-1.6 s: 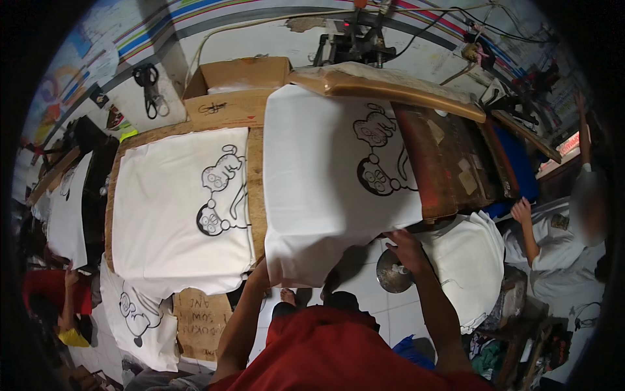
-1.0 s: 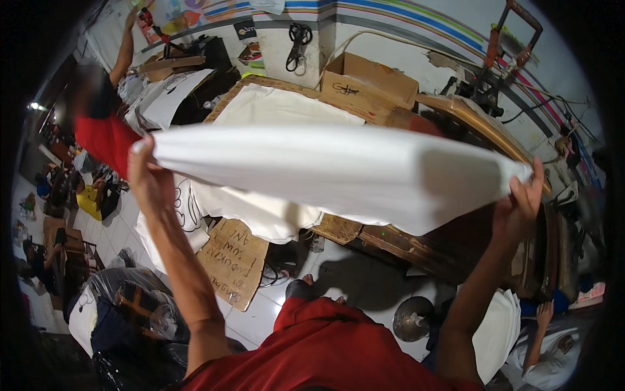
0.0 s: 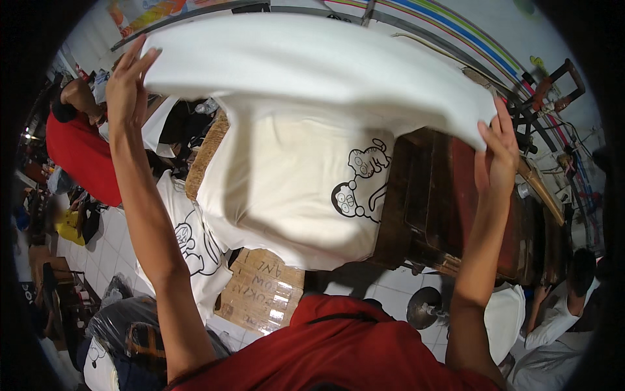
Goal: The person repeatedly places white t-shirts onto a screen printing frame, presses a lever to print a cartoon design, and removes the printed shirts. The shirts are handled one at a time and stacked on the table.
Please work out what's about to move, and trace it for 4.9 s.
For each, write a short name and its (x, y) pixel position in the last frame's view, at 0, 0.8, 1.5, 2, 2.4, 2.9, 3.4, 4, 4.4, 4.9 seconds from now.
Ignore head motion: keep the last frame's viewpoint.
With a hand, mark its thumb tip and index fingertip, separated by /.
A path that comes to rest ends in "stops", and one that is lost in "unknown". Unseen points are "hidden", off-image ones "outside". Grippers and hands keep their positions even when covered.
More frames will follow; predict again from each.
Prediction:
white cartoon-print shirt: (312, 78) (289, 189) (298, 163) (303, 167) (318, 151) (371, 182) stops
stack of white shirts: (503, 321) (503, 321) (503, 321) (503, 321) (503, 321) (503, 321) (503, 333) (502, 335) (488, 331) (499, 335)
left hand: (153, 51)/(146, 39) (213, 202)/(208, 185) (259, 139)/(248, 126) (285, 116)/(272, 102) (312, 177)/(297, 157) (412, 285)/(414, 276) (475, 328)/(487, 323) (478, 328)/(482, 325) (514, 311)/(523, 304) (512, 326)/(515, 318)
right hand: (480, 124)/(490, 98) (358, 258)/(375, 235) (351, 164)/(366, 149) (352, 145)/(367, 136) (296, 213)/(295, 192) (457, 319)/(463, 315) (469, 360)/(473, 359) (469, 371)/(471, 366) (508, 336)/(511, 332) (504, 349)/(507, 348)

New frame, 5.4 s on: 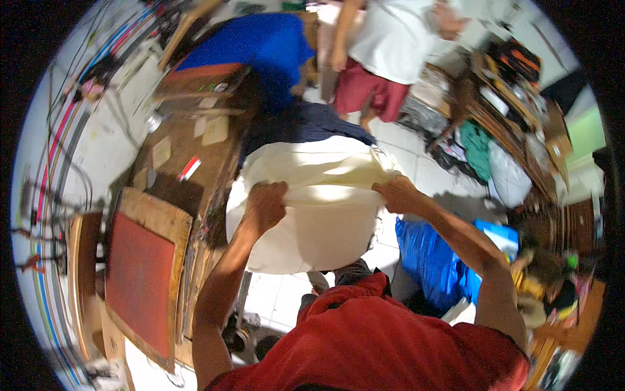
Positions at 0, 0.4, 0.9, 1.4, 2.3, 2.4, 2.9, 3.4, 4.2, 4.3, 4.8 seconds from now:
white cartoon-print shirt: hidden hidden hidden hidden (309, 188) (310, 191) (311, 195) (317, 201) (199, 272) (197, 336) (167, 354)
stack of white shirts: (312, 203) (338, 220) (402, 176) (346, 175) (300, 185) stops
left hand: (275, 202)/(281, 189) (248, 213)/(263, 186) unknown
right hand: (385, 208)/(381, 195) (435, 193)/(442, 188) unknown

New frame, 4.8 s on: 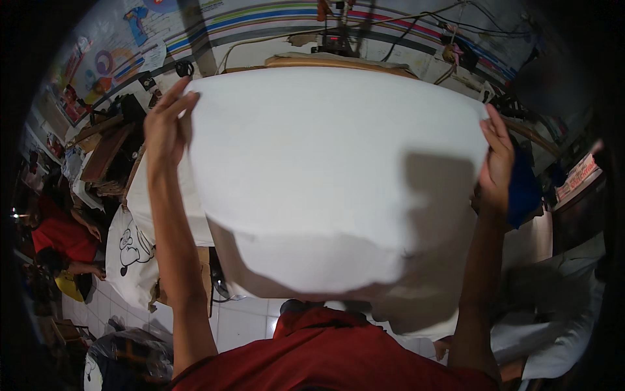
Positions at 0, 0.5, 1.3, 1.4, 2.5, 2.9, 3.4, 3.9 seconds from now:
white cartoon-print shirt: (332, 176) (278, 80) (300, 157) (301, 154) (266, 129) stops
heat press lid with lever: (337, 61) (337, 61) (337, 61) (337, 61) (334, 90) (314, 87) (308, 88) (305, 87)
left hand: (190, 92)/(187, 81) (127, 105)/(123, 89) (216, 197)/(212, 186) (216, 198)/(212, 187) (207, 166)/(197, 163) (371, 92)/(358, 81) (362, 105)/(348, 92) (350, 102)/(343, 95)
right hand: (482, 124)/(484, 108) (477, 114)/(486, 86) (364, 207)/(364, 202) (363, 208)/(363, 202) (431, 85)/(431, 78) (355, 122)/(352, 113) (350, 135)/(349, 125) (351, 139)/(352, 131)

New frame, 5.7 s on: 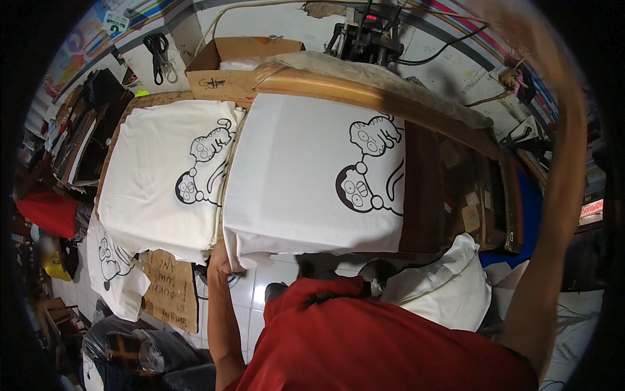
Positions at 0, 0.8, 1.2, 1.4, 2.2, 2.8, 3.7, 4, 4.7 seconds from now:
white cartoon-print shirt: (314, 176) (194, 236) (98, 214) (117, 189) (95, 197) (134, 189) (160, 167) (157, 162) (149, 157)
left hand: (229, 231)/(243, 231) (77, 242)/(83, 237) (29, 180)/(28, 171) (49, 145)/(48, 136) (74, 193)/(70, 179) (111, 226)/(108, 212) (128, 129)/(129, 132) (125, 121)/(127, 124) (162, 127)/(157, 114)
right hand: (507, 140)/(478, 101) (403, 231)/(421, 202) (195, 91)/(222, 49) (172, 83)/(198, 55) (164, 204)/(190, 164) (206, 255)/(222, 230) (246, 120)/(250, 120) (257, 118)/(262, 120) (219, 124)/(227, 112)

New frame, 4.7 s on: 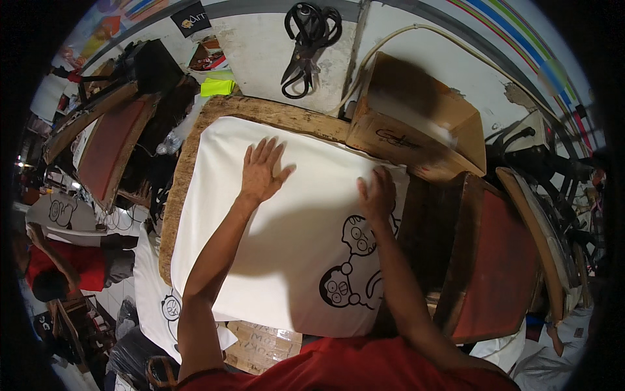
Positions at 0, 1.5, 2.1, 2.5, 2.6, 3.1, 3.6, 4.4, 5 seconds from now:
white cartoon-print shirt: (283, 230) (271, 220) stops
white cartoon-print shirt: hidden (483, 354) (484, 361) (490, 375) (492, 381) (512, 386) outside (525, 317) (475, 288)
left hand: (279, 162)/(268, 139) (461, 360)/(465, 351) (470, 375)/(471, 369) outside outside unknown
right hand: (368, 181)/(382, 168) (469, 390)/(470, 390) outside outside outside outside outside unknown

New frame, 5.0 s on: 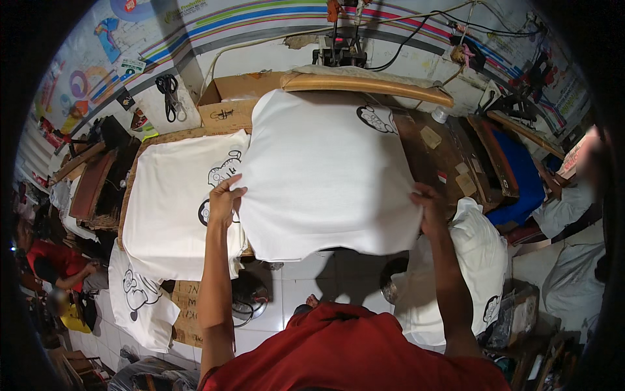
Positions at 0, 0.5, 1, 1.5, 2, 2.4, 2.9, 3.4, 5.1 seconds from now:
white cartoon-print shirt: (327, 176) (322, 171) (317, 182) (274, 162) (274, 162) (274, 162) (274, 162) (274, 162) (320, 174)
heat press lid with lever: (366, 84) (366, 84) (366, 84) (358, 92) (354, 112) (334, 119) (327, 117) (334, 118) (351, 82)
left hand: (243, 190)/(241, 177) (235, 216)/(235, 208) (227, 235)/(226, 227) (240, 200)/(228, 192) (223, 200)/(212, 196) (398, 116)/(386, 98) (394, 135)/(375, 116) (376, 129)/(369, 121) (275, 237)/(285, 234)
right hand: (413, 194)/(415, 184) (393, 230)/(391, 225) (378, 251)/(376, 247) (424, 99)/(415, 82) (386, 22)/(378, 4) (379, 159)/(365, 143) (369, 160)/(361, 141) (375, 167)/(373, 156) (383, 19)/(380, 13)

